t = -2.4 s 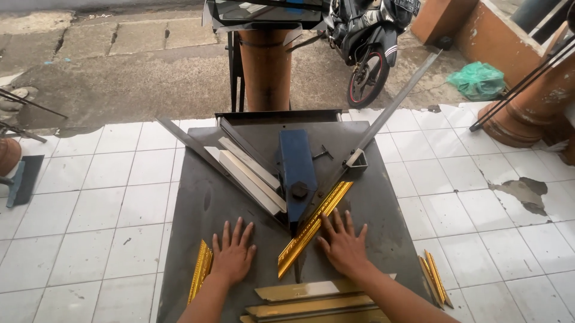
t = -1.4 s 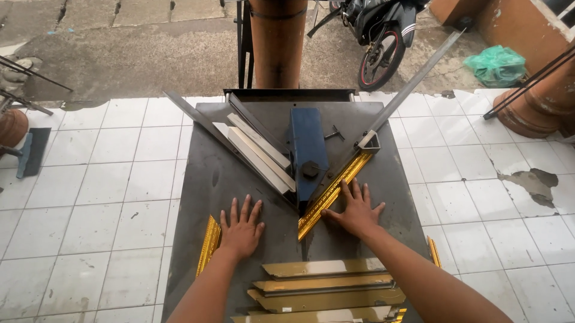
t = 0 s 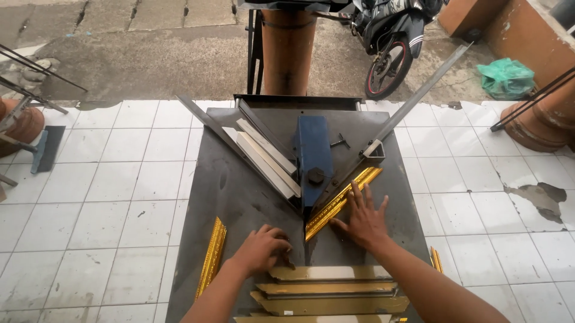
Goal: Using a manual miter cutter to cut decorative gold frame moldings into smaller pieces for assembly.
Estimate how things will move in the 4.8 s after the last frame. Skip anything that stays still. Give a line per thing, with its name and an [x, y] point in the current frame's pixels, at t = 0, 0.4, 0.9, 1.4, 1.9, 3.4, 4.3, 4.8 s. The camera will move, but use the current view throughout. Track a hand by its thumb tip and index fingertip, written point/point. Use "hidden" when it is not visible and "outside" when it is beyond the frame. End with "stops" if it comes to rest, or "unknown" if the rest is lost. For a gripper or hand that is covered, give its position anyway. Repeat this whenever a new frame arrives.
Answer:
gold frame molding: [342, 203] [350, 224] [204, 280] [210, 272] [207, 268] stops
gold frame molding: [329, 272] [329, 272] [329, 272] [329, 272] [329, 272] [329, 272] [271, 234] [271, 215]
small molding offcut: hidden hidden [157, 296] [192, 269] [431, 228] hidden hidden hidden
left hand: [273, 255]/[290, 249] [210, 254]/[208, 246] [159, 307]/[159, 300] [199, 275]/[202, 270] [375, 223]/[364, 224] [386, 219]/[391, 237] [286, 233]/[284, 235] [285, 225]/[264, 219]
right hand: [329, 220]/[346, 186] [353, 227]/[350, 222] [207, 269]/[188, 275] [197, 263]/[192, 255] [437, 221]/[423, 215] [385, 224]/[395, 241] [324, 261]/[323, 241] [311, 255]/[315, 247]

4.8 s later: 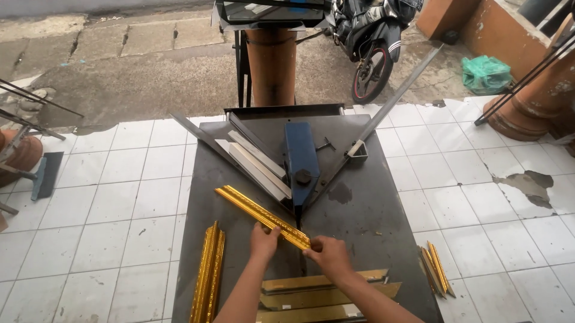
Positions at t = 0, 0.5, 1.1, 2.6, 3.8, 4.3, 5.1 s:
gold frame molding: [264, 217] [258, 203] [259, 200] [258, 198] [259, 181] [259, 191] [260, 200]
miter cutter sliding table with blue guard: [298, 218] [298, 218] [299, 212] [299, 210] [297, 192] [299, 203] [300, 212]
left hand: [277, 225]/[257, 222] [282, 225]/[261, 204] [288, 222]/[262, 201] [287, 221]/[262, 199] [285, 202]/[262, 182] [287, 214]/[263, 193] [290, 225]/[265, 202]
right hand: [303, 252]/[307, 244] [334, 231]/[343, 208] [333, 229]/[345, 204] [333, 227]/[345, 203] [330, 208]/[341, 186] [333, 221]/[343, 197] [334, 230]/[345, 205]

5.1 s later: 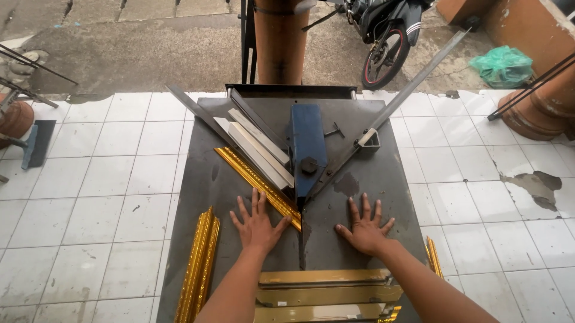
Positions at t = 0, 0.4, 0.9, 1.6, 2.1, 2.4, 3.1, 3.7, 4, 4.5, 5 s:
gold frame molding: [259, 188] [259, 187] [260, 163] [259, 188] [259, 188] [259, 189] [260, 168] [255, 208] [261, 215] [316, 201] [340, 210]
miter cutter sliding table with blue guard: [301, 204] [301, 203] [299, 178] [300, 203] [301, 205] [300, 205] [300, 182] [299, 204] stops
left hand: [290, 218]/[264, 191] [292, 215]/[265, 191] [287, 190]/[265, 168] [285, 215]/[265, 195] [281, 213]/[264, 193] [282, 213]/[265, 194] [281, 190]/[266, 175] [273, 222]/[275, 204] [291, 219]/[287, 216] [300, 215]/[285, 215] [249, 258]/[245, 241]
right hand: [336, 225]/[350, 199] [337, 224]/[350, 199] [335, 197]/[347, 174] [337, 223]/[350, 198] [337, 224]/[349, 198] [337, 225]/[349, 198] [334, 202]/[347, 178] [344, 221]/[352, 208] [342, 207]/[326, 210] [384, 188]/[372, 200] [355, 192]/[349, 198]

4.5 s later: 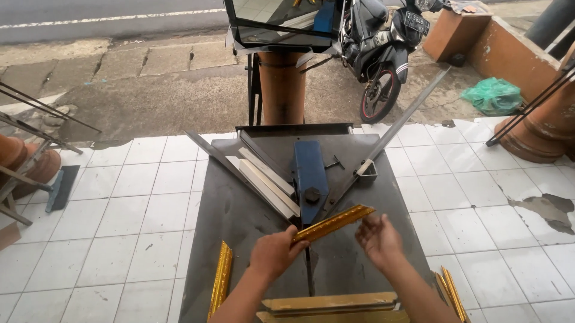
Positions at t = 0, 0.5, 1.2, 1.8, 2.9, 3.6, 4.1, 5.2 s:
gold frame molding: [322, 228] [347, 237] [337, 222] [338, 219] [336, 202] [339, 212] [353, 254] [216, 268]
miter cutter sliding table with blue guard: [305, 233] [305, 233] [305, 233] [307, 231] [306, 211] [306, 227] [307, 234] [307, 234]
left hand: [307, 242]/[293, 243] [261, 289]/[257, 271] [274, 245]/[264, 224] [275, 247]/[266, 222] [272, 226]/[267, 205] [272, 243]/[266, 219] [285, 266]/[277, 248] [214, 292]/[206, 272]
right hand: [386, 214]/[374, 225] [359, 220]/[355, 226] [328, 235]/[337, 214] [323, 237]/[340, 210] [347, 217]/[338, 195] [343, 230]/[338, 208] [357, 251]/[354, 246] [218, 275]/[210, 265]

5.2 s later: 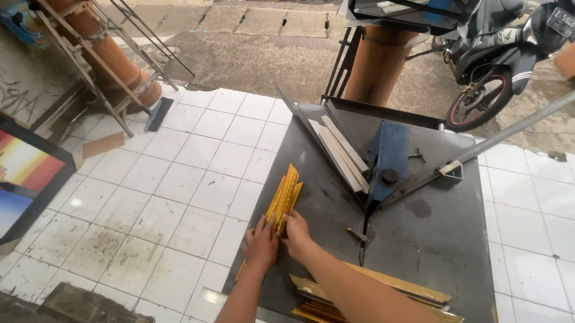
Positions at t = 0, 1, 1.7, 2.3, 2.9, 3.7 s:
gold frame molding: [281, 214] [291, 206] stops
gold frame molding: [391, 281] [391, 281] [391, 278] [391, 276] [352, 224] [345, 192]
small molding offcut: [358, 236] [527, 302] [459, 216] hidden hidden hidden
left hand: [277, 231]/[273, 213] [494, 264]/[470, 294] [503, 269]/[485, 243] [437, 260]/[423, 285] [369, 247]/[363, 255] [357, 203]/[339, 179]
right hand: [286, 218]/[280, 208] [545, 291]/[534, 285] [474, 207]/[472, 210] [441, 294]/[440, 285] [407, 266]/[392, 247] [416, 248]/[431, 229]

